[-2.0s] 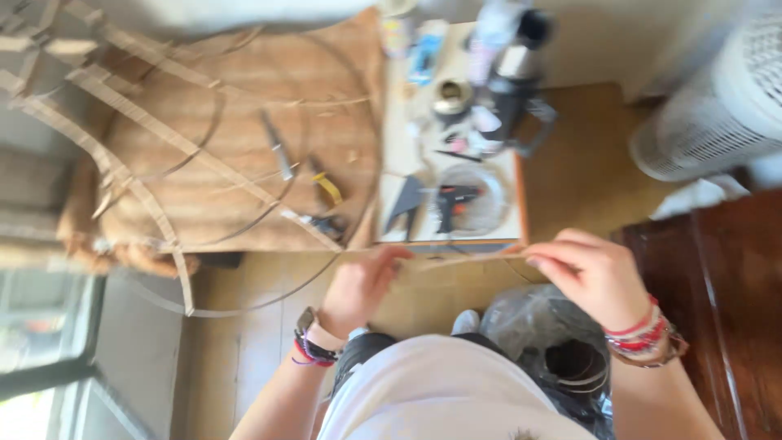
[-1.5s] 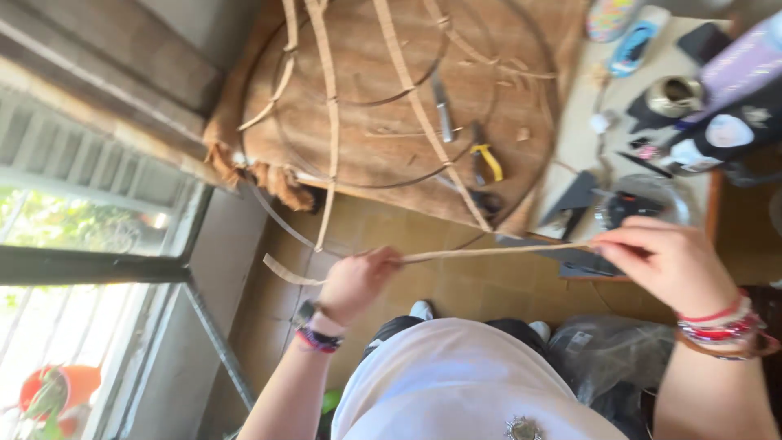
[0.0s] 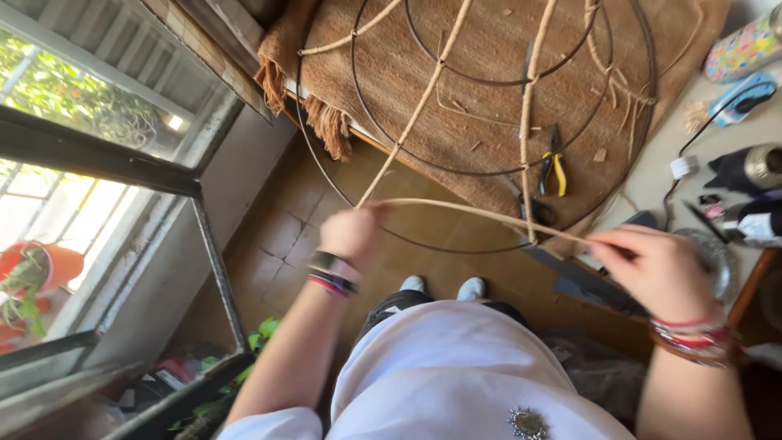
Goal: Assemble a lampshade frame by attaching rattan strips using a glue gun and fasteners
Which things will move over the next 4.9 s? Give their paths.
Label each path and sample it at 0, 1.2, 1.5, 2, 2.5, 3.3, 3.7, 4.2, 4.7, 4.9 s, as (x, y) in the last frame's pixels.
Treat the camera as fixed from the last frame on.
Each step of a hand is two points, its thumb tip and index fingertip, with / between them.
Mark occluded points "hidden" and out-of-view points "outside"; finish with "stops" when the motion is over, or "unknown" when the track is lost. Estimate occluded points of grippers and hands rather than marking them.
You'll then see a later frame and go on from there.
long rattan strip: (477, 211) (434, 189) (441, 239) (344, 220) (421, 226) (438, 200) (437, 224) (437, 149) (438, 207) (449, 221)
left hand: (366, 229)/(390, 210) (296, 170)/(278, 178) (429, 245)/(435, 238) (443, 283)/(470, 221) (417, 260)/(423, 178) (371, 193)/(397, 186) (381, 190)/(414, 168) (285, 168)/(305, 160) (291, 162)/(290, 176) (418, 237)/(432, 181)
right hand: (596, 243)/(591, 240) (568, 280)/(568, 271) (455, 249)/(454, 246) (452, 253)/(456, 255) (462, 243)/(463, 241) (498, 245)/(494, 237) (470, 245)/(473, 242) (553, 275)/(561, 266) (595, 282)/(604, 275) (485, 247)/(487, 241)

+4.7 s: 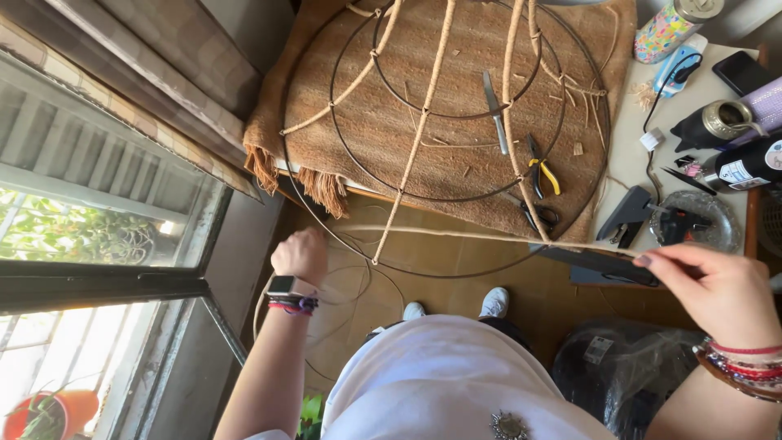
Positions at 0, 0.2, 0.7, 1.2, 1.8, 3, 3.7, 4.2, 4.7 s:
long rattan strip: (470, 236) (490, 245) (455, 212) (465, 225) (470, 229) (474, 236) (576, 252) (540, 238) (633, 231)
black-handled scissors: (539, 215) (539, 215) (539, 215) (539, 215) (539, 215) (539, 215) (539, 215) (528, 212) (681, 242)
left hand: (313, 234)/(313, 247) (459, 269)/(458, 214) (329, 227)/(320, 228) (305, 235)/(311, 230) (325, 228)/(339, 223) (448, 275)/(442, 226) (571, 258)/(565, 255) (535, 219)/(537, 229) (593, 236)/(604, 250)
right hand: (645, 262)/(648, 254) (534, 259)/(532, 253) (595, 261)/(598, 251) (636, 253)/(639, 252) (617, 260)/(621, 258) (521, 271)/(509, 267) (593, 243)/(595, 250) (537, 226)/(536, 208) (676, 257)/(670, 244)

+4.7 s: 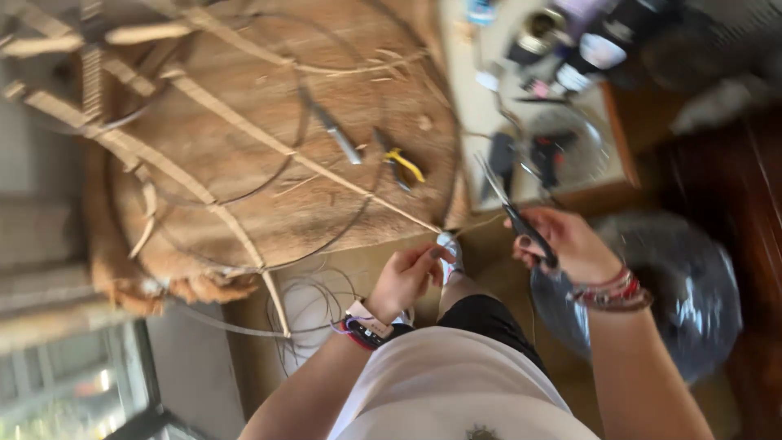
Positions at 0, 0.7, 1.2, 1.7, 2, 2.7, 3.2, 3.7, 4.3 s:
long rattan strip: (470, 229) (781, 279) outside outside outside outside (472, 205) (367, 232) (327, 233)
black-handled scissors: (516, 220) outside outside outside outside outside (498, 175) (432, 141) (415, 148)
yellow and black pliers: (397, 160) (397, 160) (397, 160) (397, 160) (397, 160) (397, 160) (397, 160) (397, 160) (462, 183)
left hand: (436, 251)/(453, 259) (742, 283)/(756, 301) outside outside outside (769, 184)/(775, 189) (479, 219)/(492, 215) (372, 248)/(390, 244) (330, 255)/(345, 236)
right hand: (514, 242)/(510, 223) outside outside outside outside (765, 250)/(773, 212) (508, 194)/(505, 172) (414, 188)/(419, 150) (479, 193)/(470, 183)

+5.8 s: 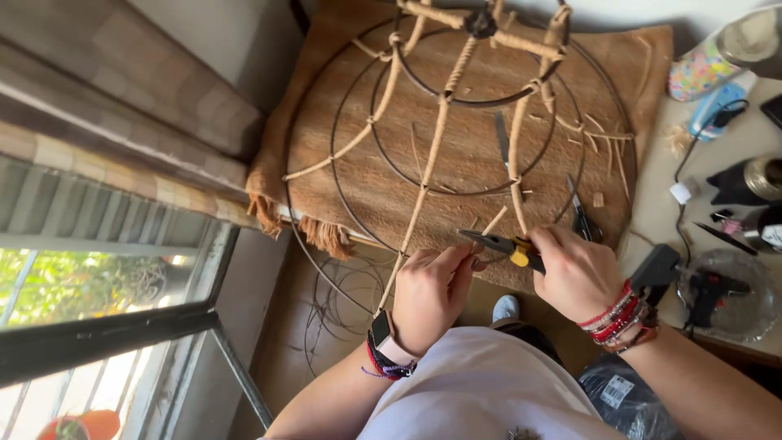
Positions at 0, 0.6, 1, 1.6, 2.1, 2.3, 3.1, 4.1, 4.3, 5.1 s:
long rattan strip: (487, 230) (506, 246) (504, 246) (499, 246) (492, 241) (494, 238) (570, 234) (639, 202) (637, 205) (529, 160)
yellow and black pliers: (513, 249) (527, 266) (526, 264) (531, 257) (536, 254) (540, 250) (602, 248) (605, 229) (573, 222) hidden
left hand: (475, 258)/(479, 250) (493, 267)/(493, 279) (487, 270)/(491, 271) (483, 275)/(491, 252) (481, 271)/(495, 241) (478, 271)/(495, 240) (569, 250)/(578, 230) (632, 228)/(641, 240) (627, 229)/(641, 242) (499, 177)/(547, 220)
right hand: (541, 263)/(534, 241) (551, 277)/(544, 258) (547, 282)/(543, 256) (551, 268)/(545, 251) (548, 266)/(544, 247) (555, 263)/(546, 240) (614, 266)/(607, 244) (596, 264)/(597, 258) (557, 239)/(573, 233) (536, 92)/(518, 88)

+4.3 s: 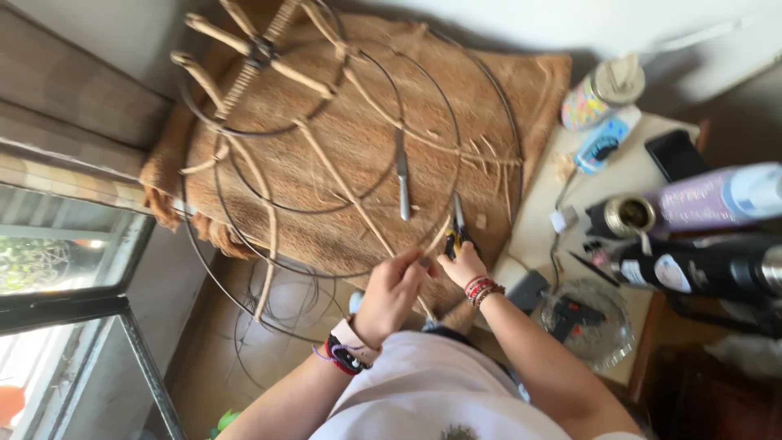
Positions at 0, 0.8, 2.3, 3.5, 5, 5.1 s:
long rattan strip: (436, 240) (258, 197) (276, 193) (290, 185) (277, 169) (273, 165)
yellow and black pliers: (451, 241) hidden hidden (442, 219) (365, 154) (365, 152)
left hand: (422, 262)/(436, 275) (231, 211)/(266, 257) (270, 143)/(286, 142) (293, 154)/(297, 152) (256, 157)/(287, 154) (269, 161)/(285, 158)
right hand: (439, 256)/(458, 251) (272, 131)/(257, 125) (272, 172)/(275, 182) (418, 242)/(456, 221) (394, 158)/(383, 147) (393, 158)/(383, 145)

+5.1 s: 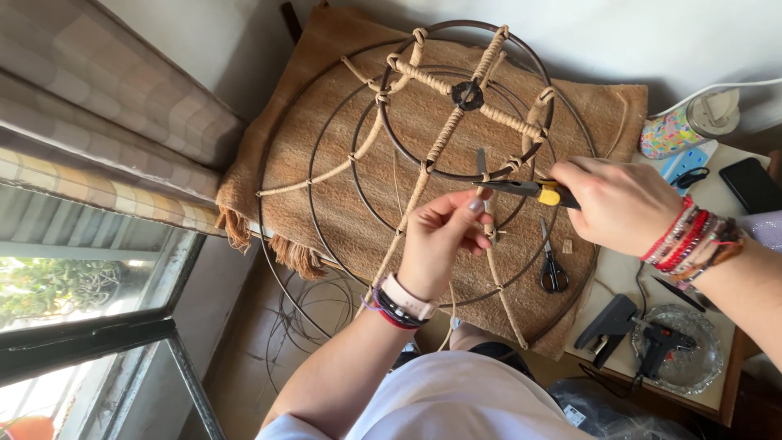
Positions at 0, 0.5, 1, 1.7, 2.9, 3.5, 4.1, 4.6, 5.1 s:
long rattan strip: (477, 208) (458, 198) (454, 206) (454, 207) (456, 206) (470, 208) (463, 207) (505, 284) (505, 284)
yellow and black pliers: (541, 192) (528, 192) (518, 192) (505, 194) (505, 201) (555, 240) (533, 274) stops
black glue gun: (661, 341) (661, 341) (661, 341) (661, 341) (661, 341) (661, 341) (661, 341) (670, 342) (698, 358)
left hand: (478, 205)/(487, 200) (457, 204)/(465, 190) (447, 203)/(465, 200) (453, 208)/(458, 198) (453, 209)/(455, 213) (462, 225)/(472, 193) (454, 222)/(457, 189) (591, 347)/(597, 324) (676, 366)/(686, 353)
right hand: (578, 199)/(566, 185) (563, 212)/(540, 177) (550, 193)/(549, 188) (542, 199)/(532, 184) (551, 202)/(532, 191) (566, 261)/(569, 238) (546, 292)/(561, 285) (642, 358)/(671, 358) (681, 370)/(685, 370)

